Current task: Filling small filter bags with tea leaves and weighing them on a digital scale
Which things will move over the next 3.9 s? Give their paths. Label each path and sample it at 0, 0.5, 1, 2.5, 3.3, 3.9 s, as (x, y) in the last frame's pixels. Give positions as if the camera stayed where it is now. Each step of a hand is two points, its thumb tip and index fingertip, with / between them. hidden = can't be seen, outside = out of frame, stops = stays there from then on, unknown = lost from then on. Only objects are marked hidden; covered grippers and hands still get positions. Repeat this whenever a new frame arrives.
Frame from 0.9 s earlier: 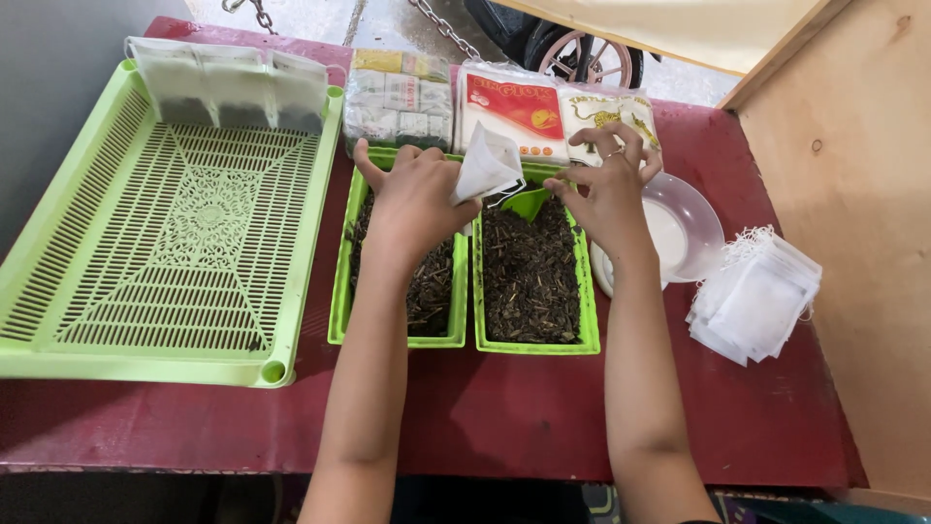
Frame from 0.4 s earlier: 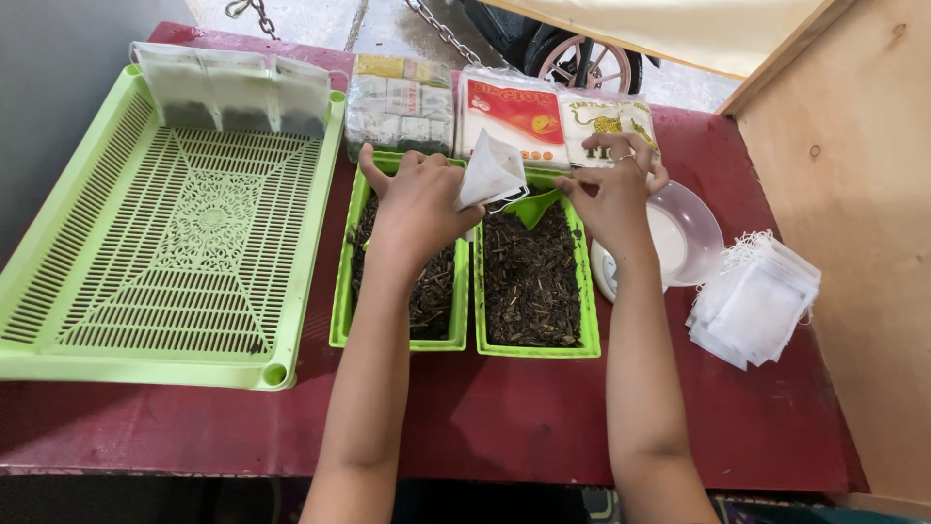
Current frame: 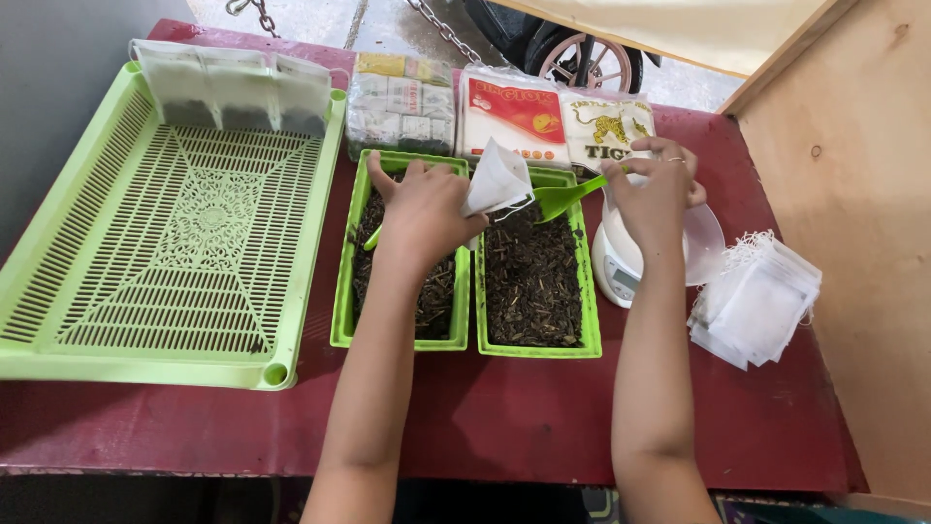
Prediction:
white filter bag: (495, 183) (501, 207) (509, 202) (549, 184) (558, 186) (539, 147)
green plastic spoon: (567, 195) (589, 176) (570, 169) (542, 210) stops
left hand: (480, 221)/(461, 203) (472, 232)/(460, 225) (506, 237)/(475, 236) (526, 193)/(524, 188) (548, 247)/(537, 179) (527, 218)/(524, 191)
right hand: (605, 170)/(613, 181) (654, 149)/(658, 168) (618, 162)/(617, 161) (574, 171)/(582, 164) (593, 168)/(589, 168) (548, 197)/(555, 187)

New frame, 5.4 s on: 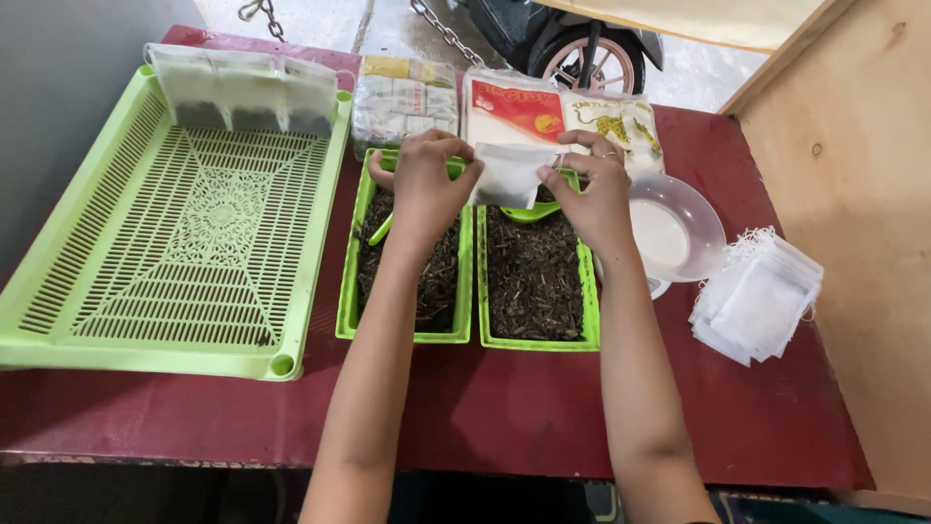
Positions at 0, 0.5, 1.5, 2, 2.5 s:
white filter bag: (511, 173) (551, 166) (686, 183) (680, 186) (682, 178)
left hand: (483, 168)/(480, 167) (525, 151)/(523, 150) (664, 163)/(661, 159) (655, 167)/(656, 165) (640, 157)/(639, 153)
right hand: (542, 171)/(548, 175) (585, 162)/(594, 162) (722, 186)/(725, 184) (712, 194)/(715, 192) (742, 200)/(737, 193)

